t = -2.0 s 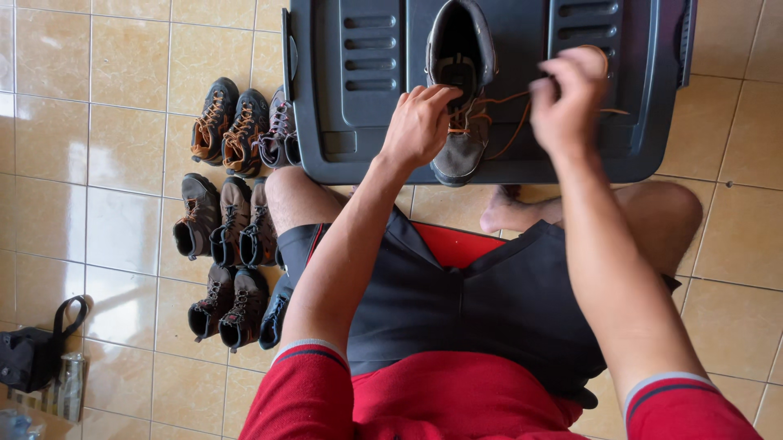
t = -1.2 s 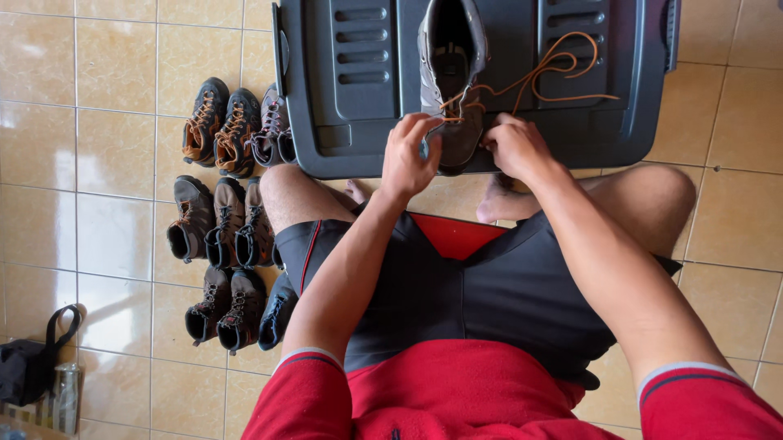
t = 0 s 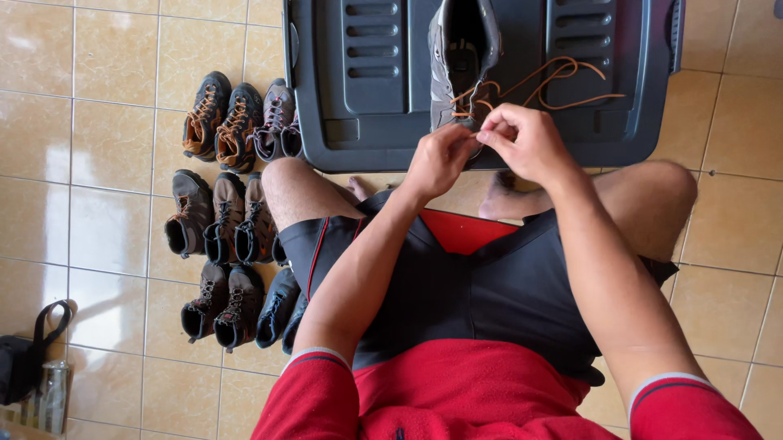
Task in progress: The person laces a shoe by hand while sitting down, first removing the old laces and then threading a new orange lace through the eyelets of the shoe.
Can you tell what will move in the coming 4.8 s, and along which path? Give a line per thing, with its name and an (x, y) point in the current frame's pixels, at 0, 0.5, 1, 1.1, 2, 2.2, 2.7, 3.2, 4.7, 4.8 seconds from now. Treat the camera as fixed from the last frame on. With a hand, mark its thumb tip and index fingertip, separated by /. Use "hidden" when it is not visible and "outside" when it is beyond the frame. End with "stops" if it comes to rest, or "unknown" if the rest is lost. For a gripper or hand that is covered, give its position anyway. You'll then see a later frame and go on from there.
orange shoelace: (504, 98) (508, 113) (481, 96) (478, 96) (479, 92) (478, 96) (477, 112) (484, 104) stops
left hand: (477, 141)/(470, 147) (444, 150)/(444, 157) (436, 116)/(450, 115) (435, 115)/(447, 113) (473, 132)/(476, 128) (469, 128)/(475, 106) (425, 100)/(426, 84) (437, 99)/(439, 88) (441, 91)/(442, 90) (432, 86)/(433, 87)
right hand: (479, 136)/(484, 135) (634, 97)/(633, 98) (455, 149)/(448, 145) (458, 148)/(452, 145) (467, 104)/(466, 102) (472, 84)/(463, 81) (463, 93)/(458, 88) (454, 93)/(448, 88) stops

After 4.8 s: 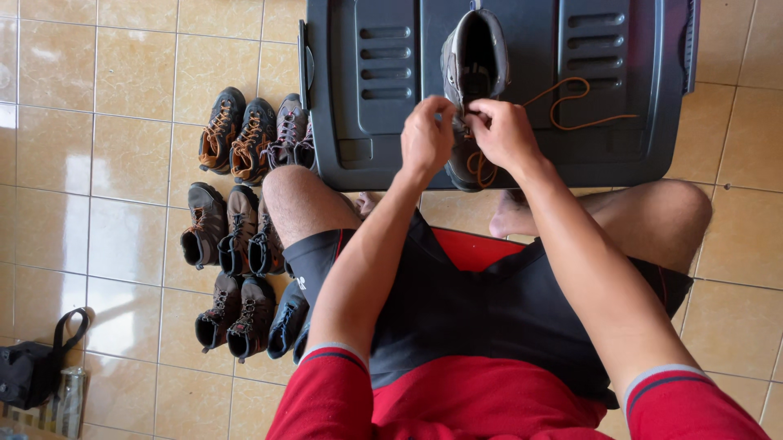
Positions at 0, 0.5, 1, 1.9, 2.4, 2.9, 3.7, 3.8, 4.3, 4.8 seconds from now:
left hand: (451, 109)/(451, 109) (340, 68)/(340, 49) (416, 105)/(422, 113) (418, 159)/(425, 132) (382, 154)/(382, 150) (494, 118)/(495, 123) (464, 97)/(463, 89) (468, 92)/(469, 82) (492, 102)/(486, 106) (501, 101)/(491, 109)
right hand: (467, 116)/(464, 106) (515, 116)/(512, 96) (511, 111)/(506, 113) (425, 200)/(420, 161) (540, 126)/(535, 119) (496, 141)/(500, 131) (480, 96)/(503, 86) (495, 91)/(505, 83) (516, 90)/(508, 92) (510, 90)/(507, 93)

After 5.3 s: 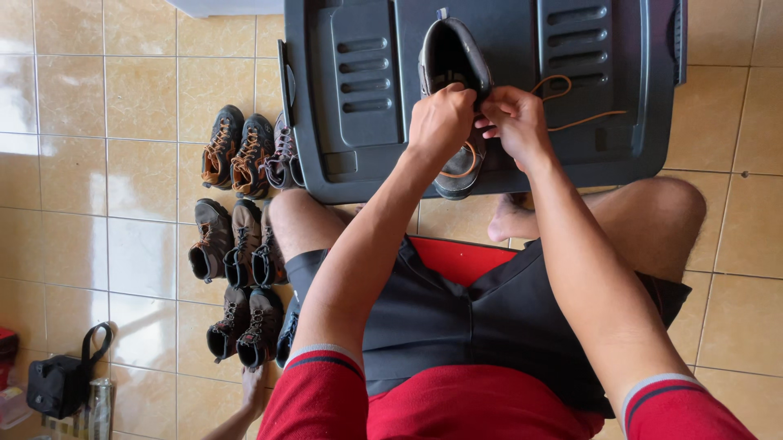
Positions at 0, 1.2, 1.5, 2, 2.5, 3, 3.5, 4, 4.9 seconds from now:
orange shoelace: (482, 127) (480, 123) (479, 118) (482, 117) (490, 113) (530, 91) (537, 101) (499, 108) (487, 109)
left hand: (469, 109)/(465, 112) (470, 104)/(467, 106) (469, 105)/(462, 106) (469, 104)/(464, 103) (460, 118)/(459, 106) (459, 118)/(458, 113) (463, 116)/(459, 112) (460, 117)/(459, 113) (453, 116)/(447, 112)
right hand: (486, 105)/(481, 102) (485, 100)/(482, 99) (491, 95)/(485, 99) (498, 88)/(491, 92) (500, 95)/(499, 84) (581, 59)/(582, 54) (472, 108)/(478, 102) (513, 86)/(516, 84) (500, 88)/(502, 88)

